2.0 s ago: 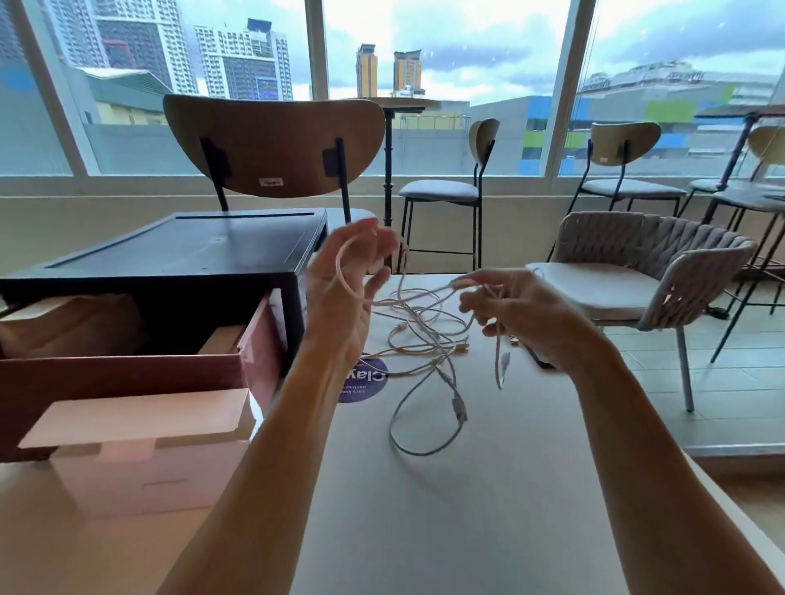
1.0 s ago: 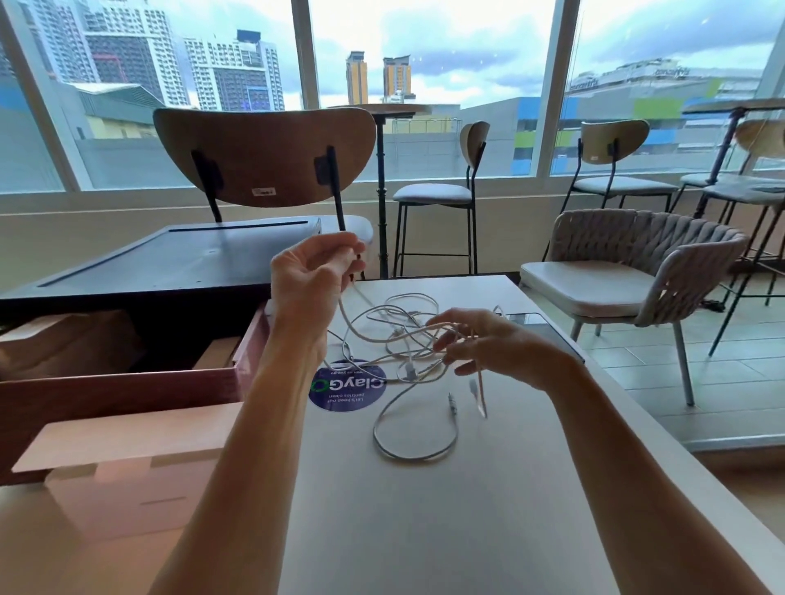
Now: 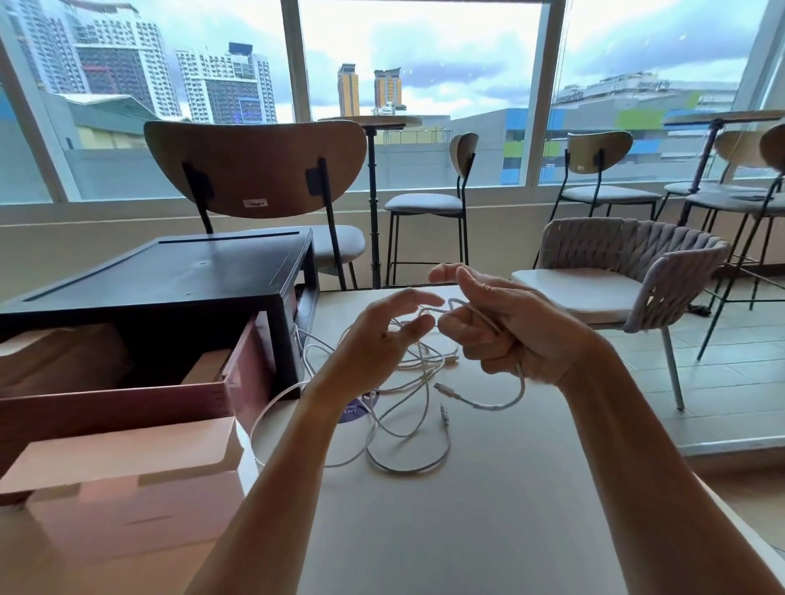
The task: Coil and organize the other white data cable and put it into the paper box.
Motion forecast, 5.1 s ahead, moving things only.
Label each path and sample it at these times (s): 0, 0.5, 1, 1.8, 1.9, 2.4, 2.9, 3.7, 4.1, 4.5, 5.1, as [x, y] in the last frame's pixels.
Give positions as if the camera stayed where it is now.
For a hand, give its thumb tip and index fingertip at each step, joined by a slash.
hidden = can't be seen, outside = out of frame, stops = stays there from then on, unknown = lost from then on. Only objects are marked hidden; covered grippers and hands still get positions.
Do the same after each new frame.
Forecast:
white data cable: [423, 313] [378, 294] [402, 268] [434, 310] [438, 311] [396, 280] [389, 274] [442, 305] [412, 283] [411, 281] [428, 278]
left hand: [430, 316]/[447, 298] [364, 295]/[376, 298] [397, 269]/[407, 262] [417, 315]/[430, 311] [421, 316]/[434, 317] [394, 260]/[379, 276] [371, 262]/[382, 283] [423, 309]/[428, 326] [386, 259]/[389, 280] [365, 252]/[377, 268] [382, 323]/[405, 312]
right hand: [457, 274]/[425, 288] [461, 279]/[438, 282] [455, 275]/[442, 283] [477, 259]/[472, 247] [479, 263]/[472, 252] [417, 290]/[398, 311] [412, 282]/[384, 288] [459, 253]/[437, 251] [426, 289]/[403, 302] [427, 278]/[391, 289] [453, 245]/[420, 239]

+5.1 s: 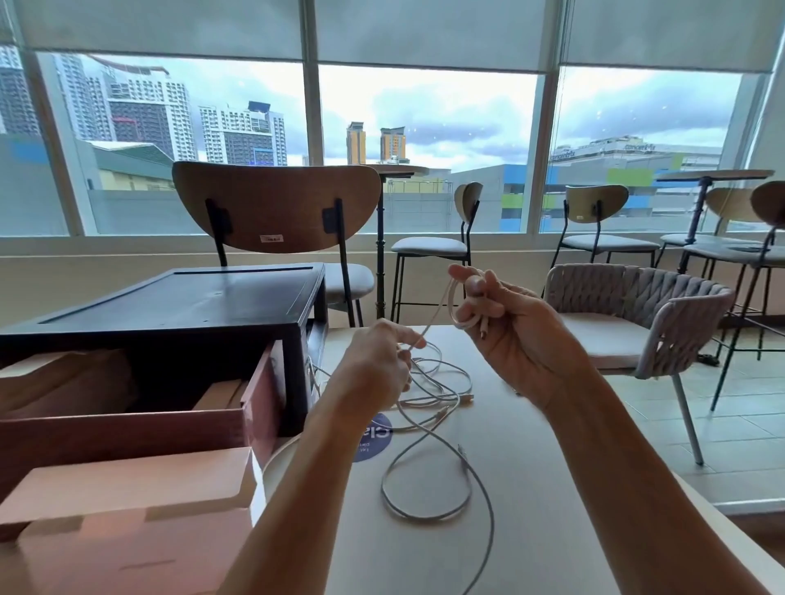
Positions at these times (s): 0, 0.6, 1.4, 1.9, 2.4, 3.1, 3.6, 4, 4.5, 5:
white data cable: [451, 309] [469, 323] [429, 311] [428, 304] [465, 308] [472, 304] [447, 320] [480, 329] [495, 333] [443, 353]
left hand: [403, 354]/[426, 344] [440, 350]/[446, 370] [412, 273]/[397, 284] [404, 285]/[417, 292] [424, 355]/[449, 349] [437, 391]/[443, 377] [400, 308]/[415, 279] [431, 345]/[427, 345] [456, 367]/[445, 376] [420, 266]/[408, 278]
right hand: [479, 275]/[446, 270] [471, 291]/[449, 295] [433, 315]/[403, 324] [447, 295]/[419, 301] [483, 278]/[448, 257] [481, 281]/[458, 269] [445, 317]/[423, 318] [486, 308]/[466, 305] [499, 315]/[485, 312] [432, 344]/[406, 352]

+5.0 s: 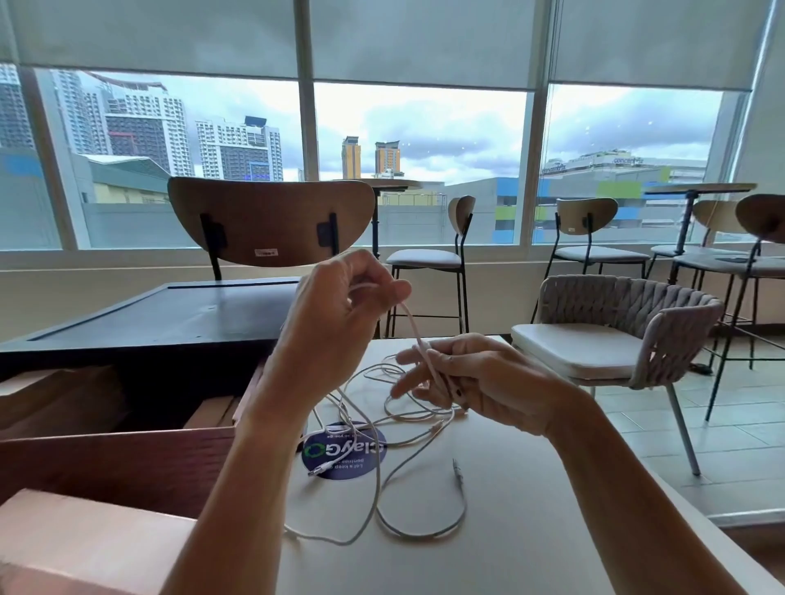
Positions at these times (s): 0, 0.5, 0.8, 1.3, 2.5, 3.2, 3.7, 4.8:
white data cable: [435, 368] [428, 343] [431, 328] [463, 326] [436, 337] [443, 315] [473, 330] [444, 346]
left hand: [412, 282]/[399, 294] [392, 284]/[391, 302] [396, 302]/[413, 300] [436, 351]/[448, 350] [393, 291]/[398, 298] [420, 343]/[425, 323] [446, 384]/[446, 393] [422, 295]/[409, 306]
right hand: [424, 359]/[400, 367] [442, 336]/[401, 340] [450, 314]/[404, 316] [476, 292]/[445, 282] [441, 317]/[404, 327] [464, 295]/[443, 290] [487, 293]/[462, 287] [436, 335]/[405, 344]

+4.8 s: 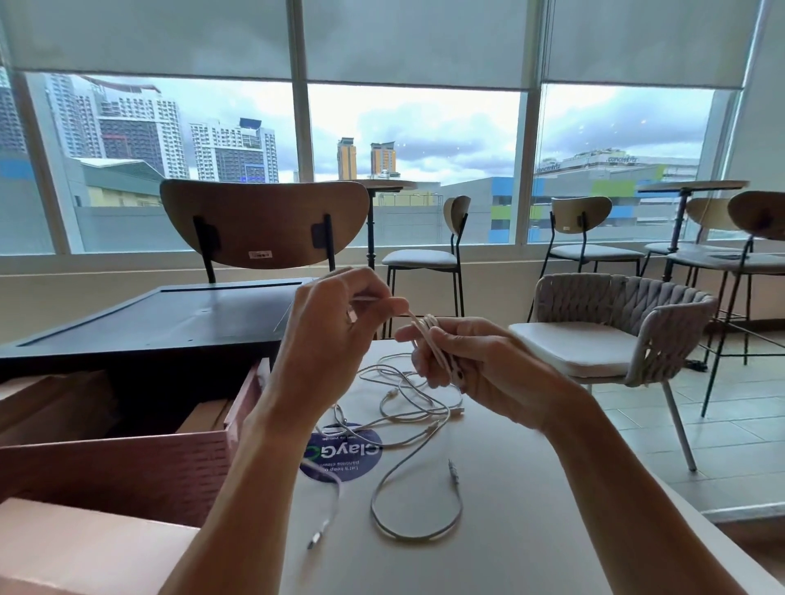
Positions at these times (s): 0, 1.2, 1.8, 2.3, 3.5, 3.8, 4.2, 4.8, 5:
white data cable: [437, 346] [480, 314] [451, 343] [420, 356] [437, 318] [442, 318] [445, 320] [460, 325] [456, 334]
left hand: [414, 296]/[401, 306] [437, 374]/[442, 381] [405, 341]/[412, 347] [386, 283]/[384, 292] [349, 256]/[350, 266] [379, 328]/[388, 321] [412, 368]/[427, 357] [435, 379]/[440, 391] [440, 367]/[438, 385]
right hand: [429, 335]/[398, 345] [498, 280]/[491, 268] [447, 324]/[425, 331] [431, 331]/[394, 352] [460, 296]/[439, 307] [467, 292]/[448, 301] [469, 292]/[435, 288] [463, 303]/[438, 304] [454, 312]/[431, 319]

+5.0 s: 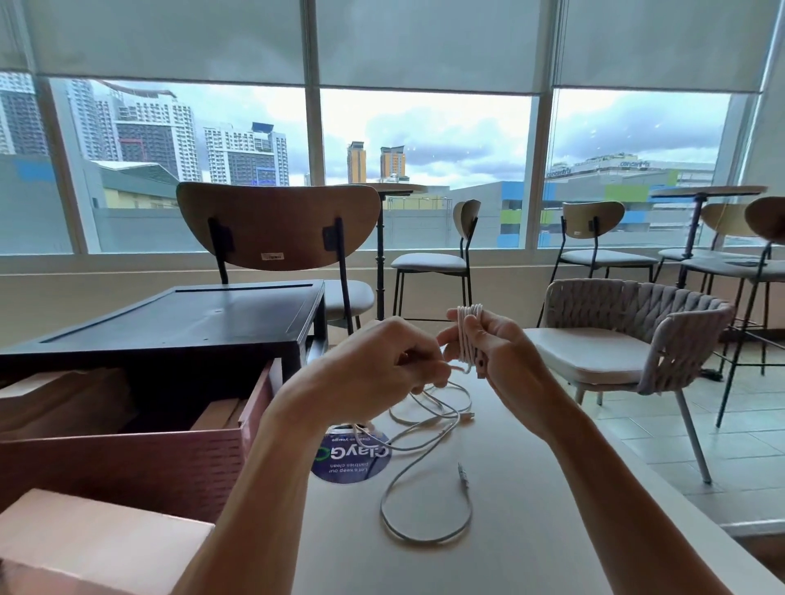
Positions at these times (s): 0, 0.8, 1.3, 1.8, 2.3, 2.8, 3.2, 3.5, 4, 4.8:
white data cable: [469, 337] [431, 352] [434, 370] [428, 364] [435, 369] [397, 372] [396, 386] [417, 392] [424, 392] [436, 386]
left hand: [452, 370]/[450, 387] [395, 270]/[394, 303] [400, 351]/[419, 324] [423, 350]/[433, 334] [419, 342]/[432, 331] [381, 344]/[392, 339] [383, 353]/[393, 348] [407, 361]/[422, 355] [416, 360]/[431, 354] [425, 347]/[438, 341]
right hand: [466, 315]/[442, 323] [415, 357]/[403, 369] [422, 356]/[409, 384] [429, 345]/[430, 381] [438, 329]/[444, 347] [491, 313]/[484, 302] [490, 308]/[467, 302] [485, 315]/[478, 324] [471, 354]/[458, 363] [446, 359]/[430, 372]

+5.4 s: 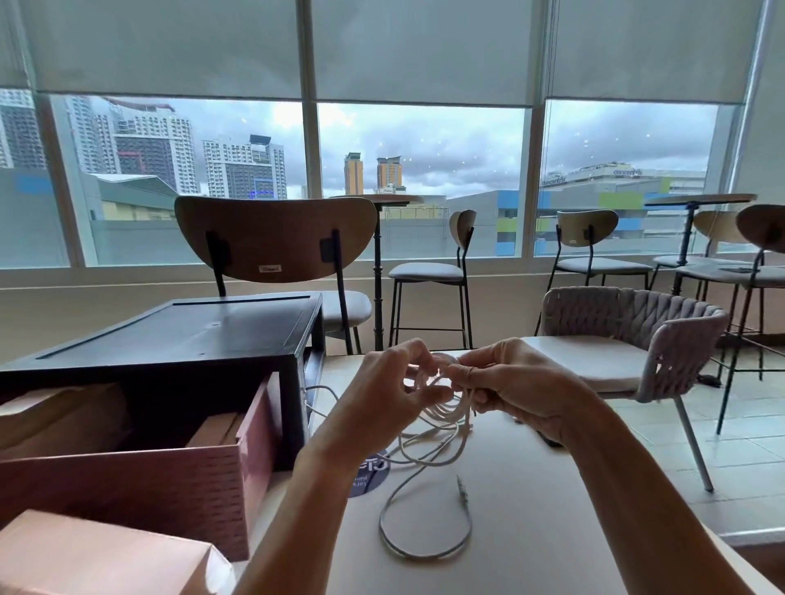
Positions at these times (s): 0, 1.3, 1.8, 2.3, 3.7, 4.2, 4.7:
white data cable: [445, 399] [457, 375] [441, 370] [424, 370] [398, 376] [410, 380] [439, 332]
left hand: [455, 389]/[441, 379] [364, 341]/[369, 333] [431, 353]/[426, 329] [417, 335]/[422, 336] [400, 331]/[404, 322] [416, 334]/[409, 329] [384, 339]/[395, 346]
right hand: [443, 376]/[440, 386] [458, 358]/[447, 362] [440, 344]/[435, 340] [432, 340]/[400, 339] [410, 373]/[407, 360] [419, 369]/[425, 361] [457, 326]/[448, 321]

